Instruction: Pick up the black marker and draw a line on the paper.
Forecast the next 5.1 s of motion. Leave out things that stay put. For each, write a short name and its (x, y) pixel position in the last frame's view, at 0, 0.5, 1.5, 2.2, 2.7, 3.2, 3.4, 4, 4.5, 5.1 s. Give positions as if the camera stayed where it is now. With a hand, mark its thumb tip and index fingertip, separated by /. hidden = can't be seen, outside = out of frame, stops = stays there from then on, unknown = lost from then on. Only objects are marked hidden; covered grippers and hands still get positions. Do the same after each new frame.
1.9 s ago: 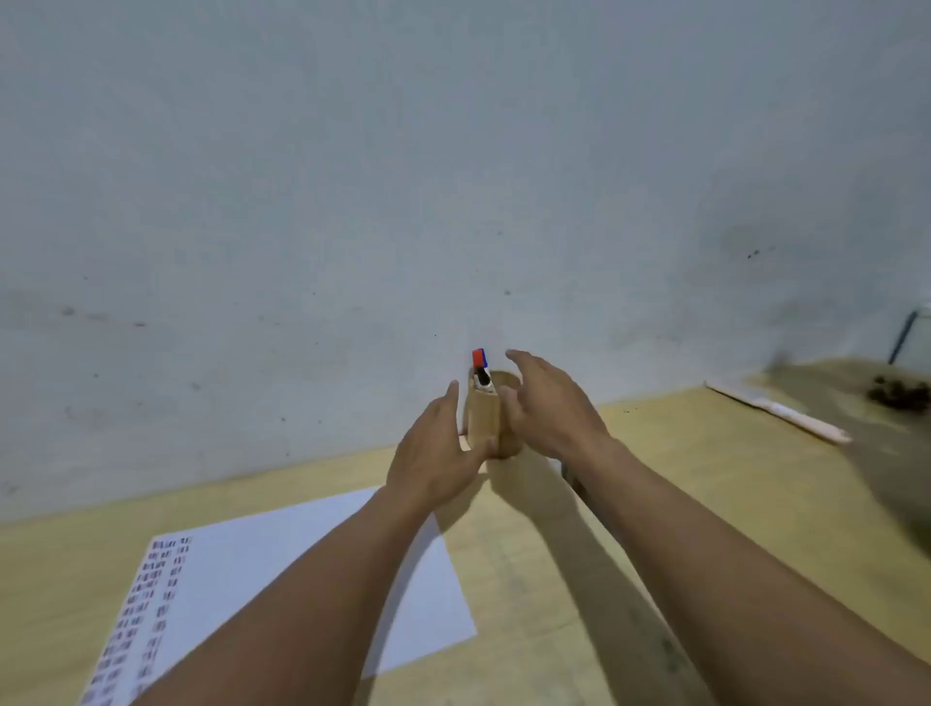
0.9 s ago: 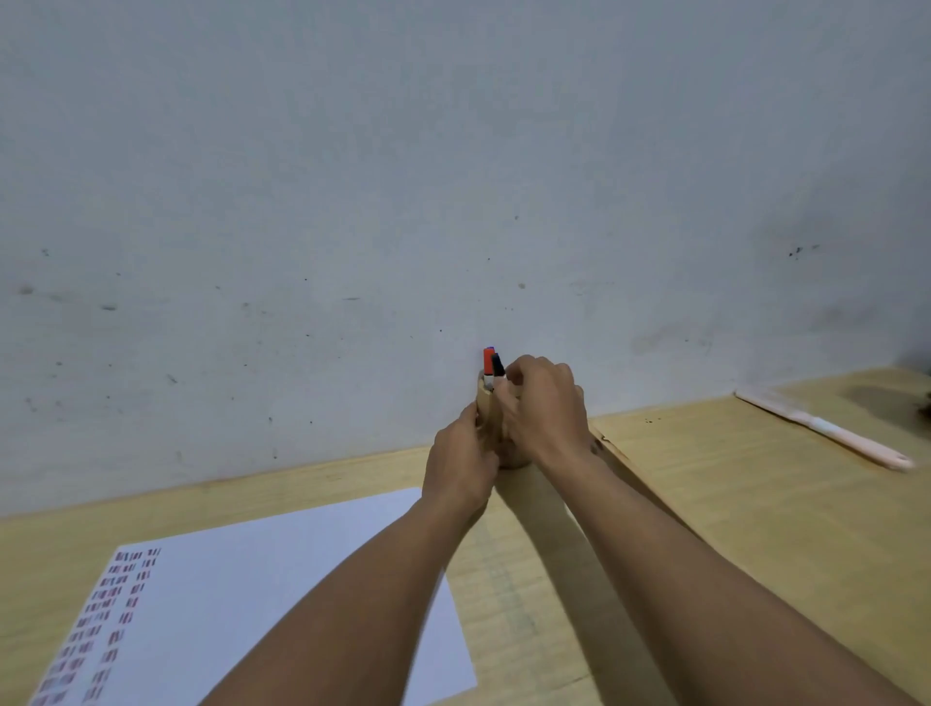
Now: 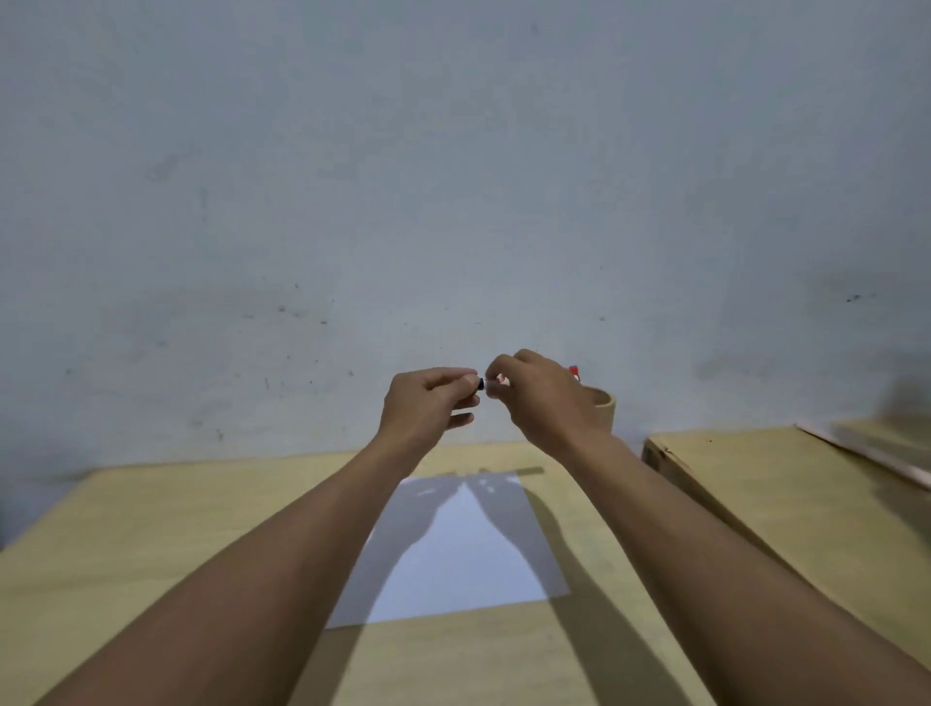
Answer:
black marker: (502, 384) (474, 392) (411, 439) (386, 436) (377, 451) (378, 451) (378, 451) (381, 440) (381, 433) (409, 414)
black marker cap: (479, 384) (423, 393) hidden (296, 484) (296, 484) (296, 484) (296, 484) (296, 484) (292, 478) (341, 421)
left hand: (467, 386)/(475, 380) (409, 394)/(419, 395) (286, 477)/(289, 479) (268, 507)/(268, 478) (272, 505)/(273, 475) (272, 506)/(273, 475) (273, 506)/(274, 476) (273, 506)/(270, 481) (289, 479)/(299, 470) (337, 416)/(341, 412)
right hand: (495, 379)/(491, 381) (446, 375)/(440, 400) (378, 442)/(373, 453) (359, 451)/(360, 465) (353, 468)/(361, 487) (355, 471)/(364, 490) (355, 474)/(365, 492) (355, 455)/(359, 467) (364, 436)/(358, 447) (394, 411)/(383, 417)

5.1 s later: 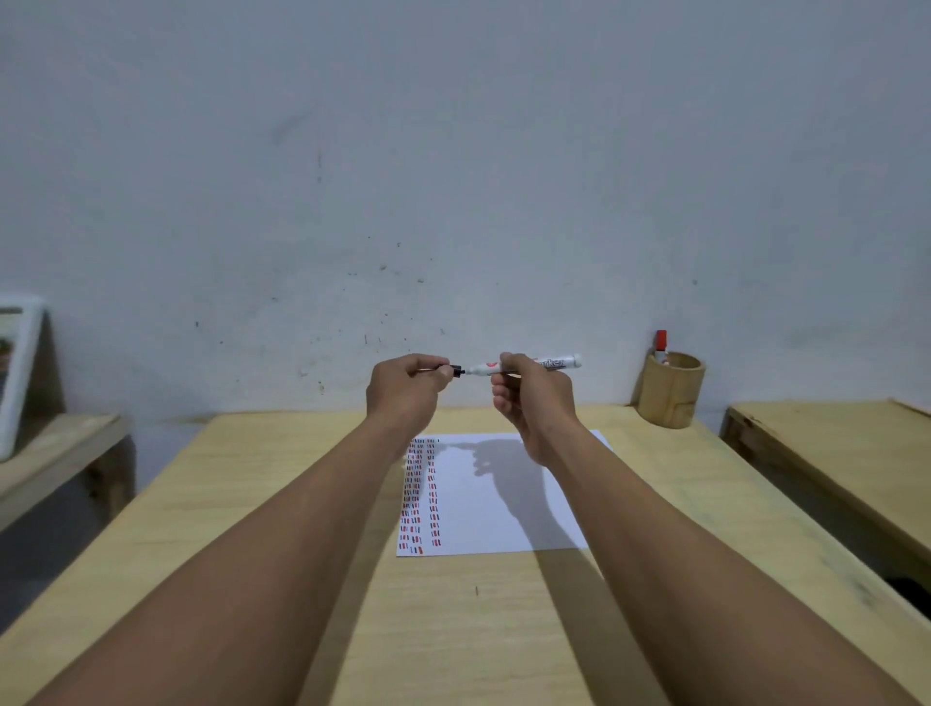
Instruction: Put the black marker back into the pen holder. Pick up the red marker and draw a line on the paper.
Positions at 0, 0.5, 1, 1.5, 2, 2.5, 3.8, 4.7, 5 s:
black marker: (519, 365) (532, 361) (548, 334) (661, 338) (700, 321) (681, 352) hidden (666, 347) (666, 347)
black marker cap: (452, 371) (487, 352) (522, 318) (666, 285) (714, 281) (684, 326) hidden (665, 336) (665, 336)
red permanent marker: (660, 355) (660, 355) (660, 355) (660, 355) (660, 355) (660, 355) (660, 304) (574, 309) (551, 320)
red marker cap: (660, 339) (660, 339) (660, 339) (660, 339) (660, 339) (660, 339) (633, 288) (526, 308) (479, 317)
left hand: (449, 366)/(452, 362) (481, 343)/(487, 344) (518, 302)/(523, 302) (603, 317)/(607, 317) (685, 394)/(637, 361) (678, 400)/(669, 372) (607, 320)/(605, 299) (516, 310)/(517, 308) (468, 312)/(477, 325)
right hand: (503, 363)/(491, 369) (518, 348)/(508, 359) (557, 353)/(546, 349) (663, 328)/(663, 327) (708, 307)/(705, 309) (683, 350)/(689, 358) (653, 295)/(648, 292) (539, 303)/(537, 315) (510, 318)/(505, 321)

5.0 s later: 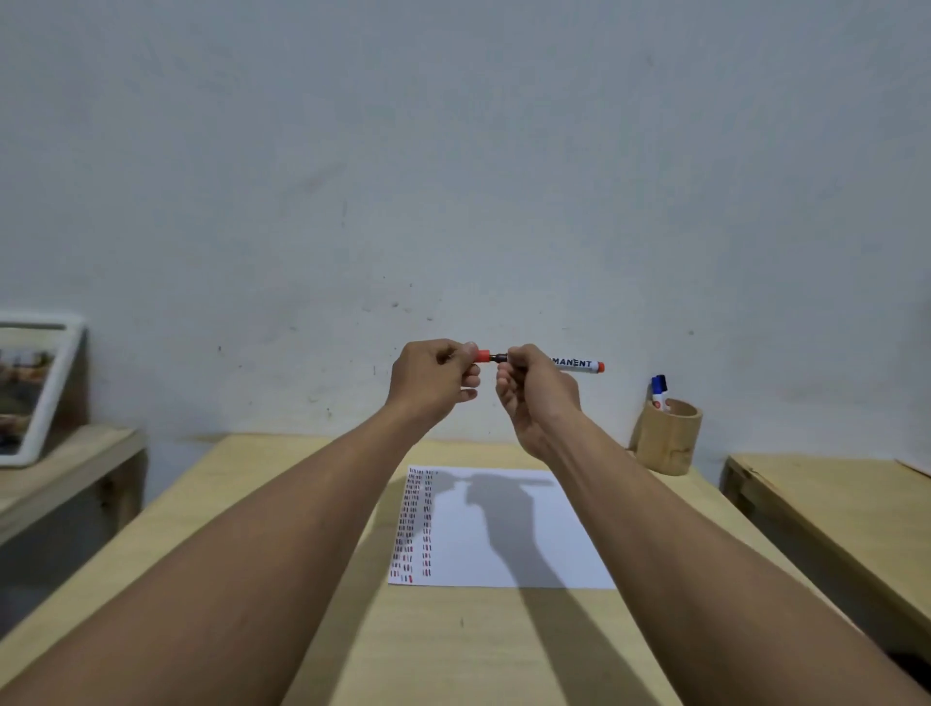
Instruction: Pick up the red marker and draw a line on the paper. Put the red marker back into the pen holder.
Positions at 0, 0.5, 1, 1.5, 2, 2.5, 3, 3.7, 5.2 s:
red permanent marker: (547, 362) (496, 397) (476, 417) (473, 441) (470, 443) (470, 443) (483, 427) (531, 400) (677, 388)
red marker cap: (480, 355) (401, 447) (390, 458) (390, 460) (390, 460) (390, 460) (390, 460) (466, 406) (663, 345)
left hand: (469, 350)/(478, 363) (394, 439)/(400, 435) (383, 452)/(374, 433) (382, 479)/(373, 456) (384, 480)/(373, 455) (384, 479)/(373, 456) (396, 454)/(387, 429) (462, 401)/(467, 401) (621, 358)/(619, 352)
right hand: (509, 358)/(503, 361) (460, 408)/(455, 409) (449, 431)/(449, 439) (453, 455)/(454, 468) (448, 457)/(451, 473) (450, 459)/(456, 473) (457, 433)/(462, 442) (506, 396)/(500, 406) (664, 379)/(661, 398)

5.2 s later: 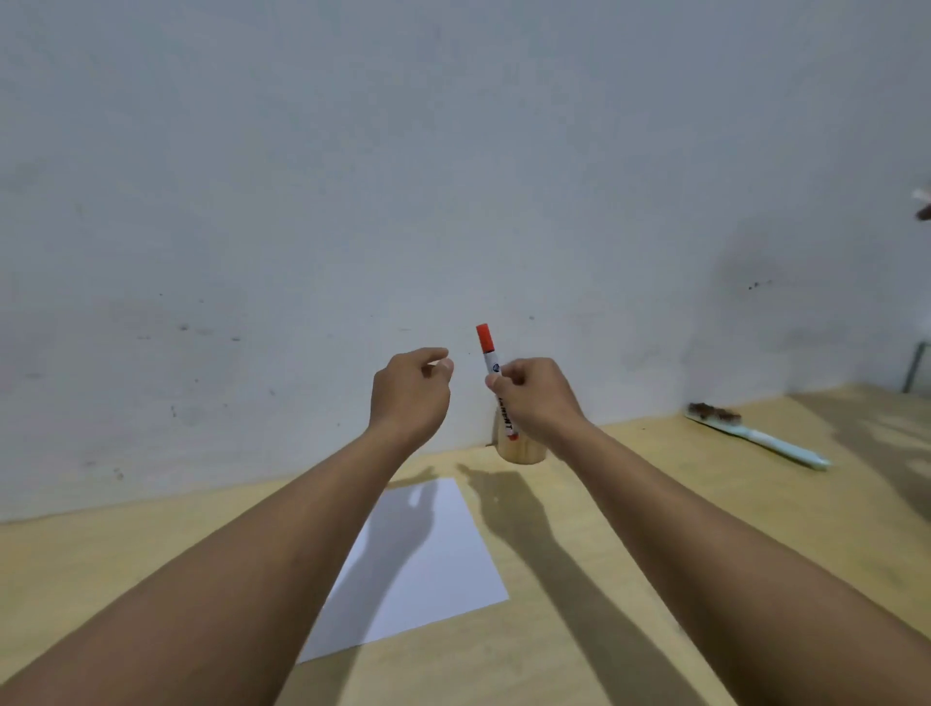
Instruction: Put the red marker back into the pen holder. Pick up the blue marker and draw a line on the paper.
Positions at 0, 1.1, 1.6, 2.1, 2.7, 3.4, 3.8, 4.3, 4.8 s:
red permanent marker: (498, 383) (525, 371) (523, 388) stops
red marker cap: (484, 338) (524, 367) stops
blue marker: (509, 388) (509, 388) (503, 375) (490, 334) (387, 362) (344, 385) (324, 433) (317, 455) (315, 469)
blue marker cap: (506, 375) (506, 375) (504, 360) (471, 309) (351, 364) (258, 398) (199, 500) (194, 524) (197, 528)
left hand: (443, 358)/(445, 350) (509, 447)/(515, 420) (498, 443)/(504, 411) (452, 401)/(447, 373) (330, 366)/(342, 361) (241, 396)/(251, 397) (181, 500)/(197, 487) (184, 527)/(183, 492) (182, 543)/(182, 515)
right hand: (493, 373)/(493, 393) (523, 387)/(524, 389) (508, 374)/(517, 388) (483, 328)/(491, 329) (374, 360)/(378, 352) (311, 390)/(297, 397) (284, 450)/(277, 459) (282, 480)/(285, 493) (282, 492)/(300, 509)

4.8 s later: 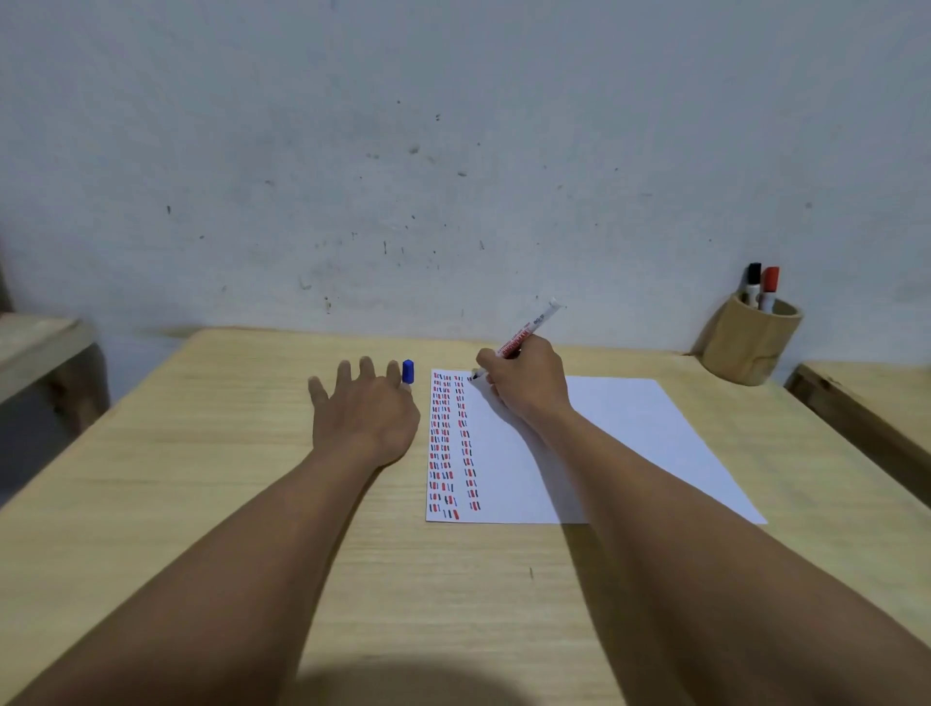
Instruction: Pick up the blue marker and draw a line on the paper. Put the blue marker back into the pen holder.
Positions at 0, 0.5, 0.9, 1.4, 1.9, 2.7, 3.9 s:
blue marker: (518, 339) (516, 341) (527, 336) (550, 310) (639, 277) (723, 270) (821, 261)
blue marker cap: (407, 371) (407, 371) (407, 371) (461, 336) (538, 286) (645, 265) (855, 214)
left hand: (397, 382)/(388, 356) (402, 387)/(392, 355) (399, 386)/(388, 359) (405, 358)/(414, 357) (532, 271)/(535, 274) (628, 256)/(639, 257) (771, 339)/(718, 301)
right hand: (489, 355)/(499, 376) (488, 358)/(498, 380) (496, 348)/(499, 371) (511, 314)/(510, 330) (598, 268)/(594, 287) (677, 248)/(667, 269) (840, 249)/(837, 238)

